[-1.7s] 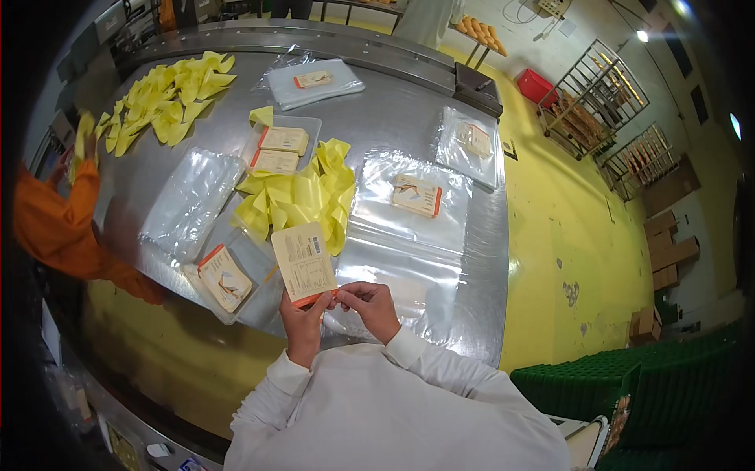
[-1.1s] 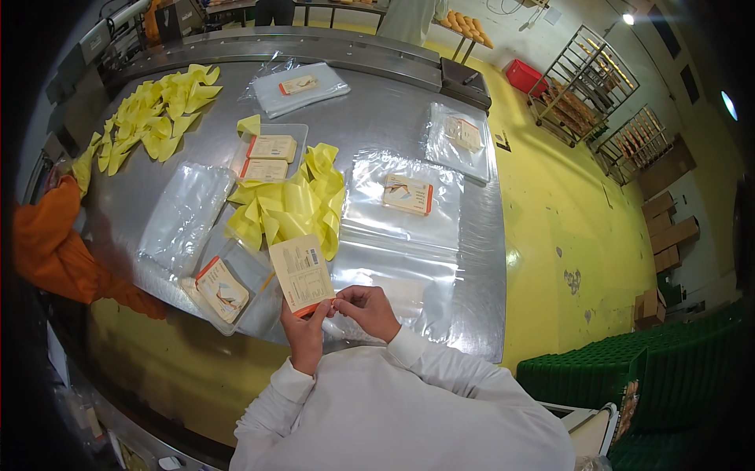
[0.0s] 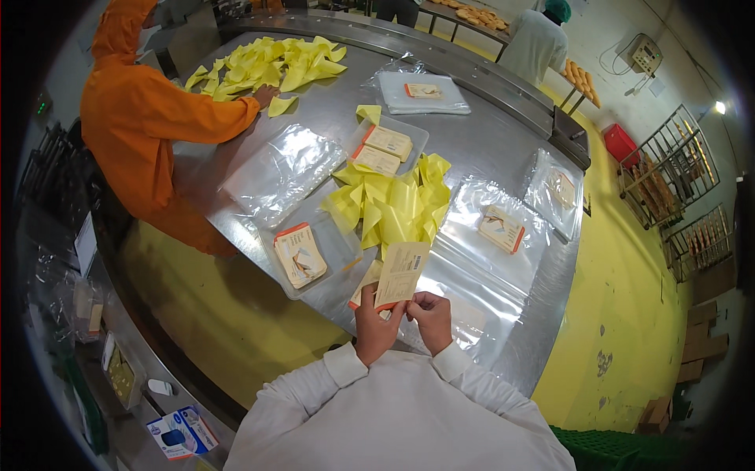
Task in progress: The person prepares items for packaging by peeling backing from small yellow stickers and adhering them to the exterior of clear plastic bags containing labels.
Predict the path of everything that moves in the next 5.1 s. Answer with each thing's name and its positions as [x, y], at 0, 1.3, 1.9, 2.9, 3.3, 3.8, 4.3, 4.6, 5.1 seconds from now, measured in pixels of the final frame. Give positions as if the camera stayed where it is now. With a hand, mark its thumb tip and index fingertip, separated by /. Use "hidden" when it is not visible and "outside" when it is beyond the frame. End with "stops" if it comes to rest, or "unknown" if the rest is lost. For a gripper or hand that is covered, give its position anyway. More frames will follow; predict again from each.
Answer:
cream label with orange stripe: [401, 274] [375, 277] [397, 272] [459, 320] stops
left hand: [403, 302]/[384, 284] [383, 290]/[380, 287] [368, 302]/[366, 297] [428, 325]/[439, 288] [435, 316]/[447, 295] [433, 317]/[447, 296] [433, 328]/[442, 308] [431, 324]/[440, 316] [413, 332]/[428, 313]
right hand: [406, 302]/[405, 304] [389, 295]/[389, 291] [440, 266]/[434, 267] [483, 324]/[481, 326] [479, 324]/[480, 327] [458, 335]/[463, 314] [458, 349]/[466, 322] unknown

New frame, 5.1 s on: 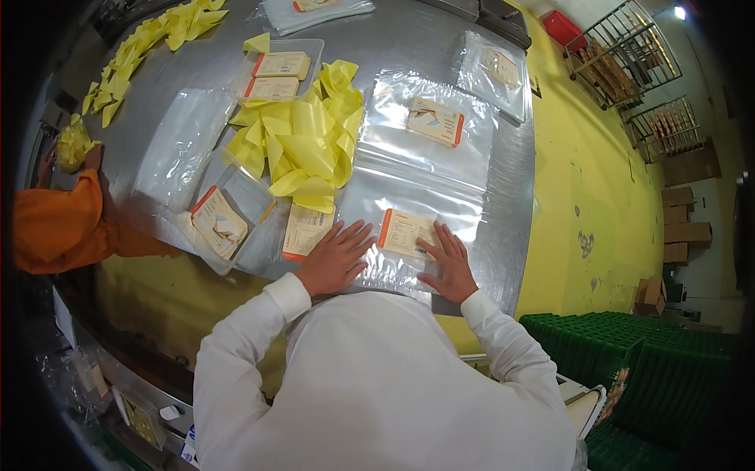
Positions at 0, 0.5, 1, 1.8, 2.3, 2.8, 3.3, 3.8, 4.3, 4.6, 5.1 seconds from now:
cream label with orange stripe: [307, 232] [313, 228] [313, 233] [297, 241] [307, 194] [311, 198] [322, 201] [313, 200] [325, 204] [309, 188] [222, 207]
clear plastic bag: [408, 237] [406, 236] [426, 133] stops
yellow backing paper: [304, 188] [304, 188] [304, 188] [296, 149] [302, 132] [302, 132] [302, 132] [302, 132] [302, 132] [302, 132] hidden
left hand: [365, 264]/[374, 239] [322, 243]/[312, 227] [309, 242]/[297, 229] [284, 247]/[281, 246] [336, 221]/[311, 207] [341, 226]/[315, 207] [344, 229]/[322, 216] [336, 227]/[311, 216] [342, 232]/[316, 215] [318, 223]/[301, 208] [211, 239]/[208, 240]
right hand: [421, 275]/[420, 245] [429, 253]/[431, 250] [423, 172]/[425, 154] [310, 175]/[310, 161] [354, 222]/[352, 222] [357, 225]/[353, 225] [357, 227]/[355, 227] [353, 230]/[349, 229] [353, 229]/[351, 229] [342, 228]/[340, 228] [353, 157]/[356, 159]

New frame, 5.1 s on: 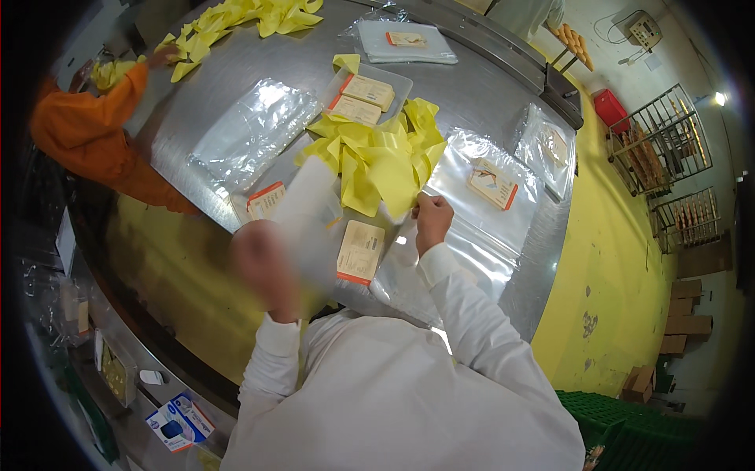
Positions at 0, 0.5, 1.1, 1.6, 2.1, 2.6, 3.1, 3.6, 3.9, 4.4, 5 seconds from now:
cream label with orange stripe: [301, 206] [432, 258] [448, 282] [448, 281] [446, 279] [443, 281] hidden hidden hidden hidden hidden
cream label with orange stripe: [360, 252] [360, 252] [360, 252] [360, 252] [360, 252] [360, 252] [359, 251] [360, 251] [361, 253] [374, 237] [380, 222]
clear plastic bag: [446, 273] [446, 273] [446, 273] [446, 273] [446, 273] [448, 279] [496, 186] [481, 190] stops
yellow backing paper: [394, 180] [387, 163] stops
left hand: [275, 232]/[272, 232] [397, 284]/[401, 262] [419, 304]/[427, 251] [427, 279]/[437, 257] [425, 288]/[441, 264] [391, 279]/[391, 244] [355, 275]/[343, 250] [354, 276]/[344, 252] [349, 269]/[345, 248] [359, 248]/[353, 244] [395, 254]/[392, 244]
right hand: [414, 197]/[415, 199] [455, 252]/[449, 256] [471, 283]/[468, 284] [469, 281]/[468, 286] [448, 299]/[453, 275] [445, 311]/[450, 306] [547, 181]/[549, 177] [428, 246]/[438, 230] [383, 260]/[386, 246] [387, 262]/[388, 266] [407, 257]/[401, 256]

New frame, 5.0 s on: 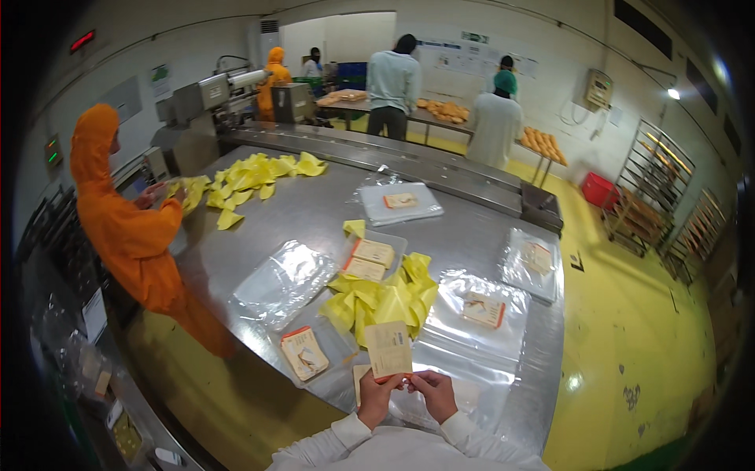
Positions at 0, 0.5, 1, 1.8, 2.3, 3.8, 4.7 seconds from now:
cream label with orange stripe: [388, 351] [387, 354] [395, 362] [372, 352] [382, 353] [458, 393] [454, 393]
left hand: [402, 375]/[400, 368] [404, 377]/[400, 370] [405, 385]/[397, 372] [379, 376]/[359, 361] [376, 372]/[374, 368] [433, 413]/[435, 367] [435, 394]/[440, 374]
right hand: [413, 377]/[409, 377] [410, 377]/[407, 377] [408, 382]/[410, 384] [390, 382]/[390, 383] [381, 372]/[382, 374] [484, 397]/[484, 398] [478, 400]/[479, 402]

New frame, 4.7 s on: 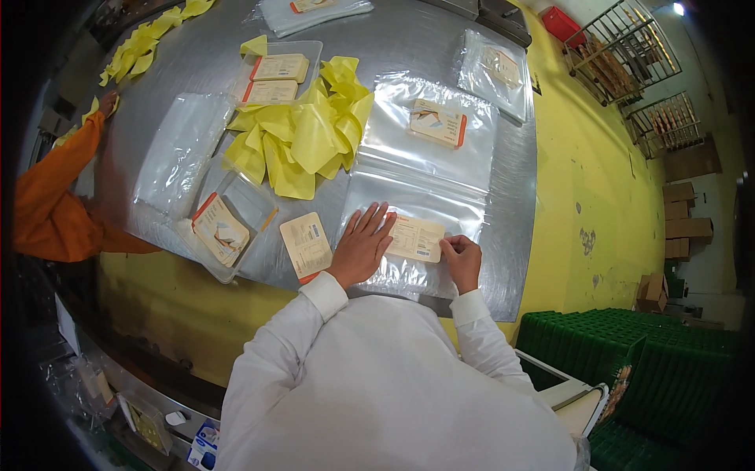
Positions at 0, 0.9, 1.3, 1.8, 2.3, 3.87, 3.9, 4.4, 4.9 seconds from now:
cream label with orange stripe: [307, 246] [307, 246] [307, 248] [304, 250] [286, 240] [295, 232] [296, 234] [303, 234] [336, 235]
clear plastic bag: [412, 237] [412, 237] [407, 237] [430, 129] stops
left hand: [389, 242]/[392, 214] [370, 243]/[380, 214] [318, 263]/[298, 235] [311, 260]/[287, 236] [294, 246]/[292, 250] [350, 232]/[350, 224] [351, 233]/[350, 225] [354, 237]/[352, 228] [359, 240]/[353, 230]
right hand: [442, 242]/[444, 243] [419, 274]/[425, 257] [427, 255]/[430, 249] [437, 155]/[437, 145] [354, 239]/[357, 229] [363, 231]/[357, 228] [363, 232]/[357, 228] [363, 234]/[360, 232] [362, 234]/[362, 234]

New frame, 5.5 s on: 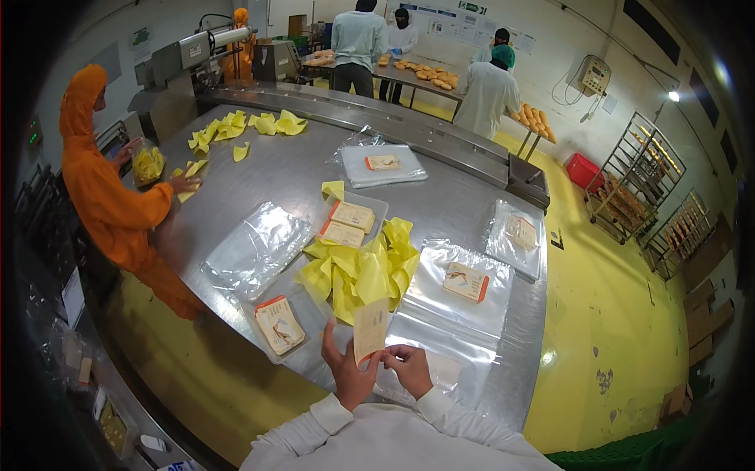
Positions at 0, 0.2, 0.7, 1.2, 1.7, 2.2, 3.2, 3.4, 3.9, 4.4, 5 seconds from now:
cream label with orange stripe: [370, 331] [357, 320] [321, 336] [371, 335] [446, 364] [437, 373] [433, 372] [432, 371] hidden hidden hidden
clear plastic bag: [439, 366] [439, 366] [439, 366] [439, 366] [439, 366] [439, 366] [439, 366] [432, 370] [458, 325] [459, 287] [459, 287]
left hand: [374, 355]/[352, 330] [363, 352]/[343, 336] [295, 340]/[295, 341] [348, 361]/[347, 357] [411, 372]/[415, 341] [403, 369]/[412, 339] [410, 376]/[423, 357] [407, 374]/[417, 355] [361, 362]/[365, 352] [348, 274]/[350, 266] [354, 249]/[336, 224]
right hand: [383, 356]/[382, 356] [379, 352]/[378, 354] [387, 327]/[389, 328] [412, 325]/[402, 330] [470, 367]/[470, 368] [462, 376]/[461, 377] [439, 392]/[444, 375] [434, 403]/[440, 392] [499, 298]/[502, 292] [441, 322]/[447, 306] [403, 370]/[405, 357]

